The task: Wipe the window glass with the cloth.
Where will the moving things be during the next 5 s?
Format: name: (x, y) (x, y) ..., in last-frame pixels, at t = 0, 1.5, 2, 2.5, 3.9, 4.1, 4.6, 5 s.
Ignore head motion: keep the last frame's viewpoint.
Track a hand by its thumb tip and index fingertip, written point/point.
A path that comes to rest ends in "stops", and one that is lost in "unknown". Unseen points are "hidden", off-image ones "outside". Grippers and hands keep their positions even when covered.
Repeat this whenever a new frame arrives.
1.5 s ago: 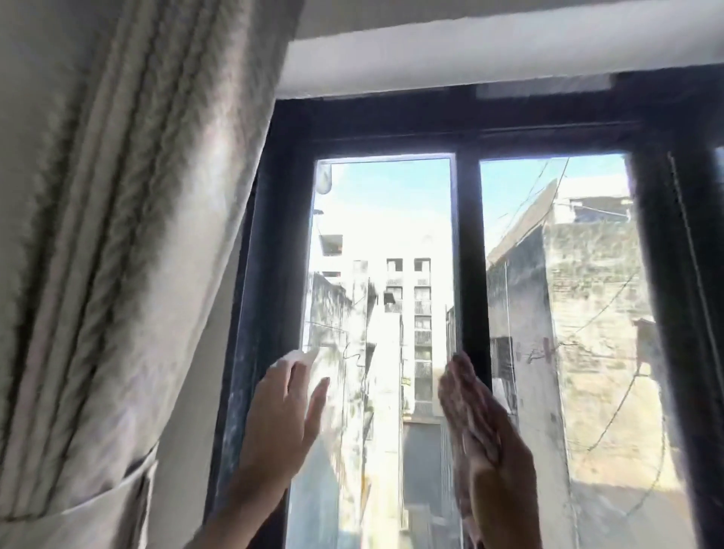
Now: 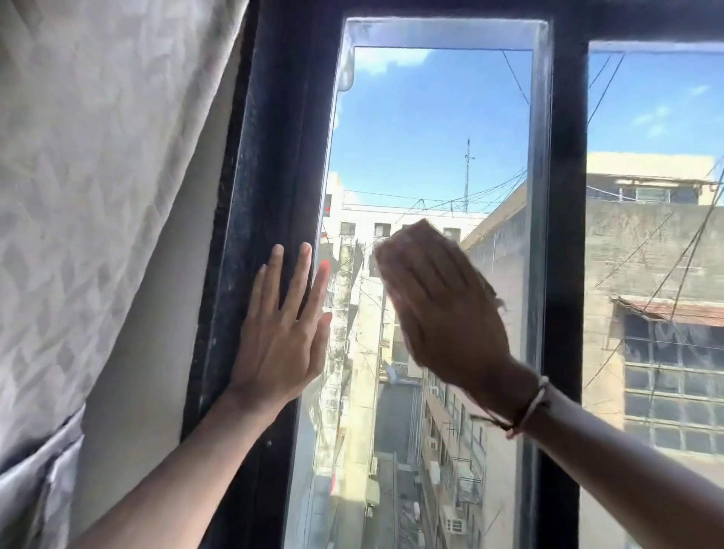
red and white checked cloth: (428, 263) (425, 345) (489, 276) (482, 278) (672, 329) outside (650, 324) (638, 256)
left hand: (325, 309)/(320, 260) (320, 311)/(310, 262) (322, 317)/(312, 268) (348, 331)/(327, 273) (558, 303)/(557, 248) (560, 306)/(559, 251) (554, 306)/(555, 251) (558, 303)/(551, 250)
right hand: (403, 287)/(386, 252) (413, 366)/(382, 332) (458, 291)/(459, 244) (448, 299)/(451, 245) (633, 346)/(623, 298) (695, 312)/(685, 273) (610, 343)/(581, 301) (611, 277)/(579, 250)

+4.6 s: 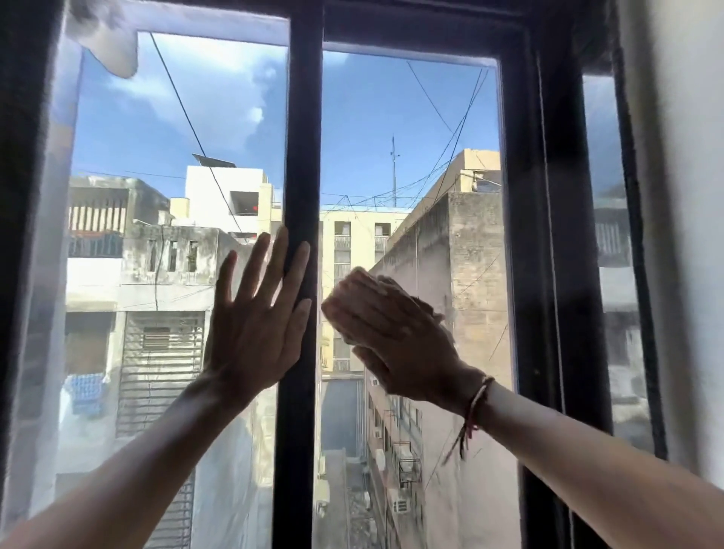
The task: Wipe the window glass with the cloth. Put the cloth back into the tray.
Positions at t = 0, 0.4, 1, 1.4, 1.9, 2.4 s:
red and white checked cloth: (385, 303) (380, 242) (385, 371) (445, 326) (371, 524) hidden
left hand: (300, 295)/(294, 242) (300, 292)/(294, 241) (296, 292)/(291, 242) (297, 294)/(292, 242) (310, 427)/(291, 339) unknown
right hand: (352, 325)/(330, 288) (358, 263)/(333, 240) (356, 396)/(329, 357) (423, 354)/(410, 312) (347, 460)/(349, 436) unknown

